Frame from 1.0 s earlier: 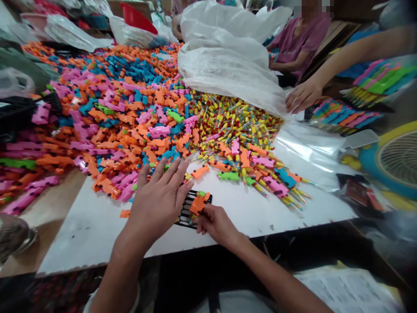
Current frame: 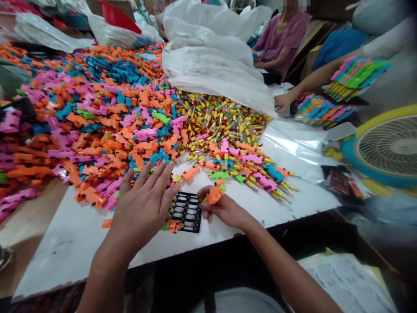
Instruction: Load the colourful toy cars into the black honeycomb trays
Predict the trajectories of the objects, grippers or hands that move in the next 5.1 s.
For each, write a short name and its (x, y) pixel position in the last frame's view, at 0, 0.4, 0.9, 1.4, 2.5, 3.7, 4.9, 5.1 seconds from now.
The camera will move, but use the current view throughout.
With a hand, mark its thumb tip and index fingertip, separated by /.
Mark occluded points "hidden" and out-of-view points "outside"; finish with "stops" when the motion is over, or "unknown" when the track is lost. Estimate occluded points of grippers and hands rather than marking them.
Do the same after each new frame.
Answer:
orange toy car: (216, 193) (184, 194) (179, 209) (179, 213) stops
green toy car: (220, 176) (220, 176) (220, 176) (220, 176) (185, 186) hidden (183, 206) (183, 206)
orange toy car: (212, 166) (212, 166) (212, 166) (212, 166) (212, 166) (203, 170) (184, 197) (185, 198)
right hand: (202, 203)/(203, 197) (181, 215)/(185, 208) (186, 219)/(186, 221) (191, 213)/(184, 214) (187, 205)/(188, 203) (197, 188)/(198, 182) (188, 207)/(186, 209) (191, 202)/(187, 201)

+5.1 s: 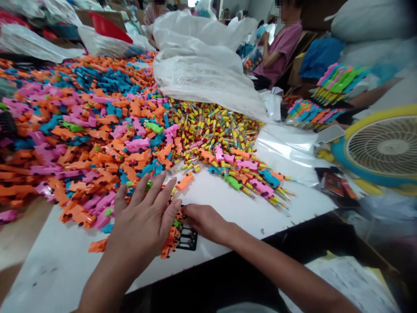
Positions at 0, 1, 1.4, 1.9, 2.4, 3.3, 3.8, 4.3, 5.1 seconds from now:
orange toy car: (207, 156) (183, 206) hidden hidden hidden hidden hidden hidden hidden
pink toy car: (219, 154) (219, 154) (219, 154) (193, 183) (189, 194) hidden hidden hidden hidden
blue toy car: (216, 170) (216, 170) (216, 170) (216, 170) (216, 170) (216, 170) (201, 221) (188, 245) (188, 245)
orange toy car: hidden hidden hidden hidden hidden hidden (213, 171) (213, 171) (212, 194)
left hand: (177, 204)/(174, 179) (184, 195)/(176, 169) (180, 195)/(185, 173) (181, 196)/(185, 172) (182, 196)/(186, 173) (189, 200)/(190, 178) (190, 207)/(186, 180) (190, 208)/(186, 179) (196, 203)/(184, 174)
right hand: (186, 216)/(182, 214) (184, 212)/(182, 213) (225, 161)/(227, 158) (186, 200)/(186, 195) (185, 210)/(185, 206) (227, 180)/(229, 175) (196, 239)/(197, 239) (210, 215)/(207, 209) (206, 218)/(206, 217)

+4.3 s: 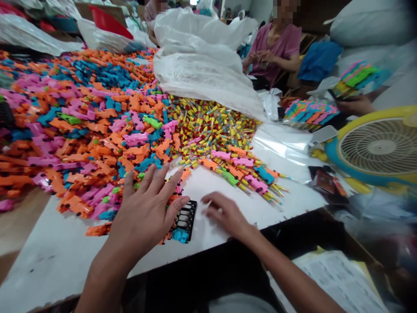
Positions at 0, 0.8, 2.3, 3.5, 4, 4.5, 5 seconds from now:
orange toy car: (209, 163) (207, 184) (190, 223) stops
green toy car: (229, 177) (229, 177) (229, 177) (194, 214) (190, 217) stops
pink toy car: (243, 162) (243, 162) (243, 162) (243, 162) (243, 162) (243, 162) (210, 185)
left hand: (185, 198)/(182, 172) (191, 193)/(180, 167) (193, 194)/(180, 166) (199, 199)/(183, 167) stops
right hand: (204, 208)/(202, 202) (201, 211)/(201, 209) (241, 187)/(241, 187) (196, 221)/(190, 222) (232, 176)/(225, 172) (257, 166)/(248, 164) (204, 202)/(205, 199)

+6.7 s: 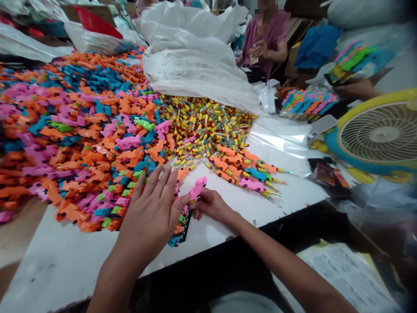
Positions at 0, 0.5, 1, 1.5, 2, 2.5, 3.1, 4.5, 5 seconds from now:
pink toy car: (197, 188) (186, 198) (192, 202) (186, 206) hidden hidden hidden hidden hidden
orange toy car: (220, 163) (220, 163) (220, 163) (220, 163) (220, 163) (204, 183) (188, 200) hidden hidden
left hand: (188, 200)/(177, 170) (189, 203)/(179, 172) (188, 204)/(181, 173) (188, 204)/(184, 175) (191, 203)/(183, 169) (197, 196)/(185, 169) (197, 197)/(188, 172) unknown
right hand: (189, 207)/(188, 202) (191, 213)/(186, 213) (192, 214)/(188, 214) (190, 216)/(187, 220) (223, 176)/(226, 171) (196, 202)/(197, 199) (191, 211)/(188, 212) (257, 148)/(265, 146) (277, 133)/(272, 140)

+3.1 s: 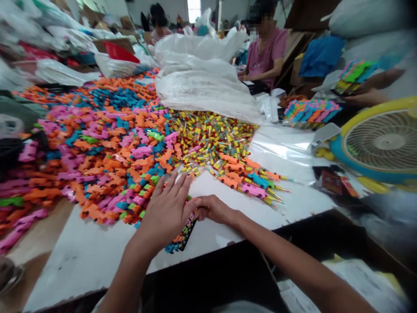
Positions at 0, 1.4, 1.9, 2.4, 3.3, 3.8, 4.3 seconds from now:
clear plastic bag: hidden (275, 144) (276, 139) (215, 151) (184, 154) (168, 118) (160, 155)
right hand: (195, 215)/(192, 216) (260, 157)/(268, 155) (277, 143)/(274, 150) (212, 136)/(217, 153) (196, 121)/(189, 126) (193, 104)/(189, 103) (193, 170)/(184, 165)

